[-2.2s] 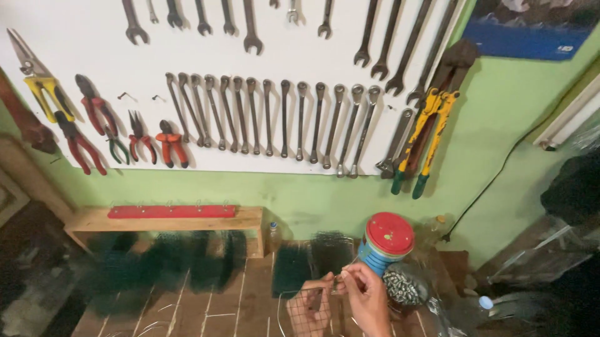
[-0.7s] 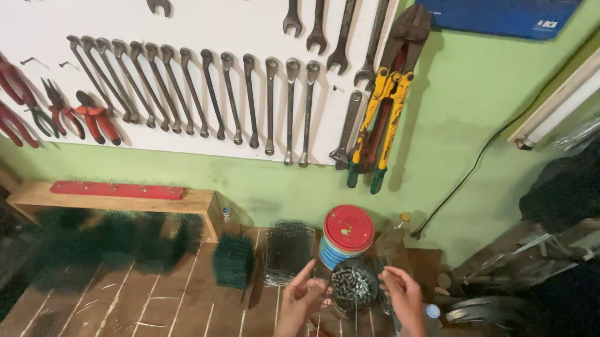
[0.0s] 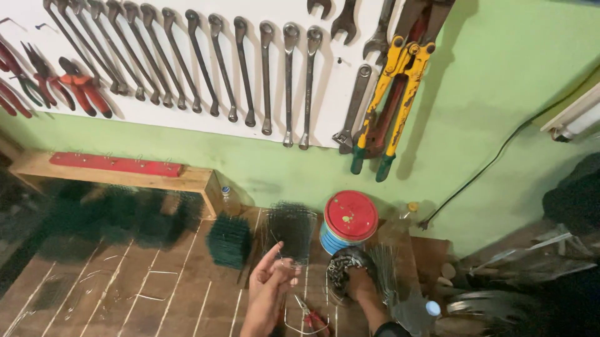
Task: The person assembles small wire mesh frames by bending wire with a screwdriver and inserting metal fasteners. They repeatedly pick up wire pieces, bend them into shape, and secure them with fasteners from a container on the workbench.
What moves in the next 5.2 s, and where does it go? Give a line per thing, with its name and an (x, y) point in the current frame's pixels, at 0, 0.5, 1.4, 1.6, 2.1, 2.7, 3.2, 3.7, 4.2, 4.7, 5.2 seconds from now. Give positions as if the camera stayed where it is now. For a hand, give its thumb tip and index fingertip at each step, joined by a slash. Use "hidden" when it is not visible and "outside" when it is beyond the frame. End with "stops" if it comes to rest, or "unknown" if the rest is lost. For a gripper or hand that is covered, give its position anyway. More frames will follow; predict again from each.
wire frame with mesh: (292, 292) (283, 293) (279, 311) (281, 310) (282, 302) (282, 300) (281, 303) (276, 310) stops
left hand: (285, 264)/(280, 245) (277, 273)/(270, 256) (275, 285)/(269, 262) (273, 282)/(267, 261) (277, 275)/(270, 256) (272, 272)/(266, 255) (267, 275)/(264, 258) (265, 282)/(259, 264) (260, 282)/(254, 264) (258, 280)/(252, 263) (265, 280)/(258, 264)
right hand: (349, 278)/(346, 270) (352, 280)/(348, 271) (355, 262)/(361, 255) (357, 261)/(356, 253) (350, 276)/(347, 256) (345, 271)/(344, 268) (347, 266)/(346, 257) (347, 272)/(346, 256) (340, 280)/(339, 270) (343, 274)/(344, 267) (339, 269)/(344, 266)

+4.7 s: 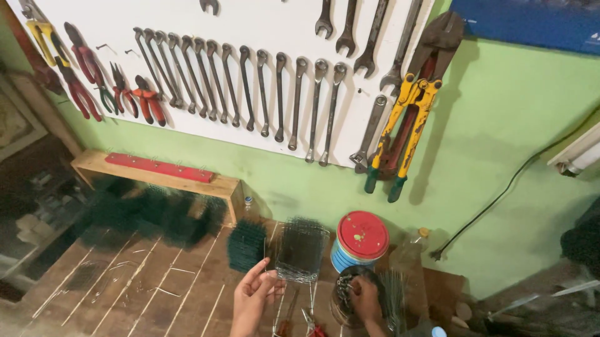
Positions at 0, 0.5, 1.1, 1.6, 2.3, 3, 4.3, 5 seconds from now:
wire frame with mesh: (281, 301) (285, 302) (285, 304) (278, 308) (288, 305) (305, 297) (328, 313) (330, 316)
small metal fastener: hidden hidden (352, 276) (357, 274) (363, 271) (375, 272) (364, 276) (364, 279)
left hand: (271, 274)/(267, 261) (278, 276)/(272, 263) (279, 279)/(274, 267) (271, 284)/(266, 270) (283, 285)/(280, 271) (305, 291)/(303, 272) (329, 314)/(328, 290) (333, 317)/(330, 294)
right hand: (351, 290)/(352, 283) (347, 283)/(353, 281) (351, 284)/(352, 270) (342, 302)/(341, 293) (360, 275)/(365, 264) (374, 280)/(381, 270) (365, 285)/(367, 275) (366, 286)/(369, 279)

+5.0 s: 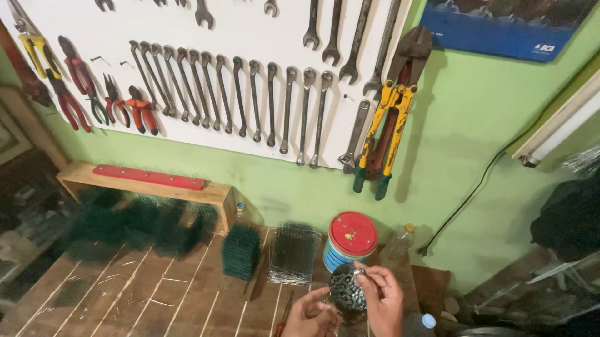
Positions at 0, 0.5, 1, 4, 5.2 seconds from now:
wire frame with mesh: (328, 311) (328, 311) (331, 311) (202, 271) (205, 273)
screwdriver with amber handle: (280, 327) (280, 327) (280, 327) (291, 296) (226, 281)
small metal fastener: (359, 271) (356, 272) (360, 280) hidden (208, 238)
left hand: (331, 312)/(327, 291) (331, 313)/(330, 293) (331, 313)/(325, 289) (195, 252)/(198, 239) (194, 251)/(207, 241)
right hand: (361, 278)/(364, 271) (359, 280)/(366, 273) (353, 282)/(360, 265) (310, 300)/(313, 291) (263, 288)/(260, 278)

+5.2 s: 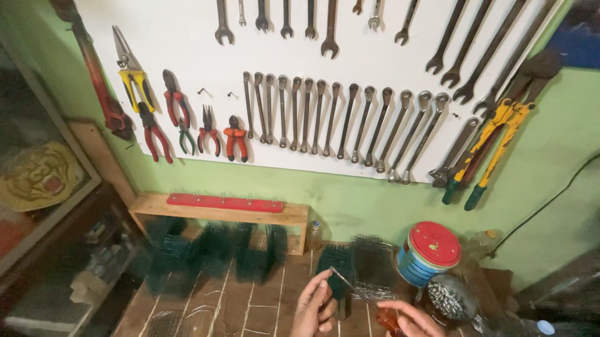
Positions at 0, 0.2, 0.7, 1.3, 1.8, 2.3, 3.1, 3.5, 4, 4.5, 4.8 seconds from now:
wire frame with mesh: (339, 307) (340, 309) (341, 310) (343, 313) (345, 316) (347, 319) (350, 319) (351, 319) (352, 320) stops
screwdriver with amber handle: (384, 316) (383, 319) (389, 322) (392, 325) (397, 327) (401, 329) (401, 329) (402, 326) (407, 325) (412, 329) (409, 330)
small metal fastener: (332, 270) (330, 273) (334, 275) (335, 277) (337, 280) (339, 281) (341, 281) (344, 280) (348, 281) (354, 286) (353, 285)
left hand: (323, 285)/(329, 273) (325, 286)/(329, 274) (325, 287)/(331, 276) (329, 291)/(333, 279) (332, 291)/(336, 284) (334, 293)/(338, 284) (335, 294)/(339, 282) (338, 294)/(342, 282) (341, 293)/(348, 284) (346, 295)/(354, 288) (348, 295)/(354, 286)
right hand: (402, 318)/(385, 306) (398, 319)/(382, 308) (404, 323)/(388, 313) (409, 322)/(389, 314) (416, 318)/(394, 315) (419, 324)/(395, 317) (415, 331)/(394, 319) (409, 331)/(393, 318) (410, 328)/(394, 304) outside/(391, 312) outside/(389, 308)

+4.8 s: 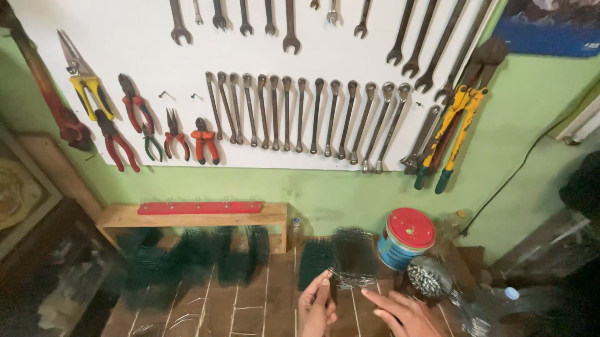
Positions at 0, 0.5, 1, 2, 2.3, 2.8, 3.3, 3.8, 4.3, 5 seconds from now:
screwdriver with amber handle: (384, 305) (383, 305) (382, 306) (378, 301) (378, 304) (376, 291) (380, 299) (379, 309) (381, 294) (381, 301)
right hand: (378, 313)/(365, 287) (379, 317)/(367, 289) (376, 312)/(361, 288) (375, 310)/(353, 285) (370, 318)/(356, 284) (374, 302)/(355, 274) (374, 307)/(359, 277) (374, 322)/(359, 287) (381, 308)/(355, 282) (375, 311)/(356, 282)

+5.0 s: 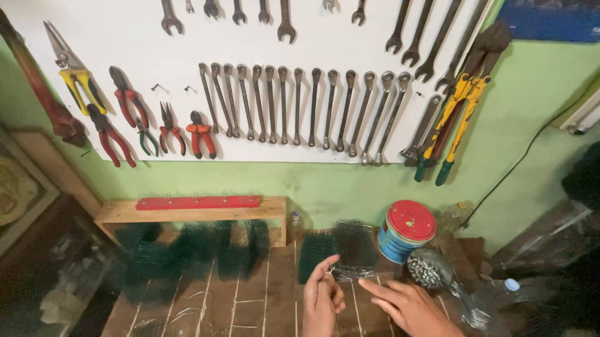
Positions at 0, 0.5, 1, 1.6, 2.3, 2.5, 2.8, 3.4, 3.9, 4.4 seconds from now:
wire frame with mesh: (335, 302) (334, 301) (334, 302) (335, 301) (337, 298) (338, 299) (339, 302) (340, 308) (349, 309) (342, 302)
screwdriver with amber handle: (383, 297) (386, 303) (379, 293) (380, 288) (383, 296) (387, 300) (387, 293) (390, 299) (386, 280) (393, 302)
small metal fastener: (332, 270) (330, 267) (327, 268) (328, 266) (337, 257) (341, 260) (338, 263) (344, 270) stops
left hand: (328, 279)/(335, 257) (329, 279)/(334, 254) (328, 276)/(331, 252) (326, 277)/(327, 247) (330, 267)/(337, 259) (333, 270)/(338, 260) (332, 271)/(337, 263) (339, 275)/(343, 267) (346, 276)/(346, 266) (339, 274)/(344, 264)
right hand: (377, 306)/(359, 277) (379, 311)/(363, 282) (382, 304)/(355, 279) (376, 301)/(358, 277) (377, 309)/(365, 278) (380, 311)/(365, 278) (378, 304)/(362, 273) (379, 304)/(368, 276) (380, 287)/(384, 277) (380, 309)/(378, 283)

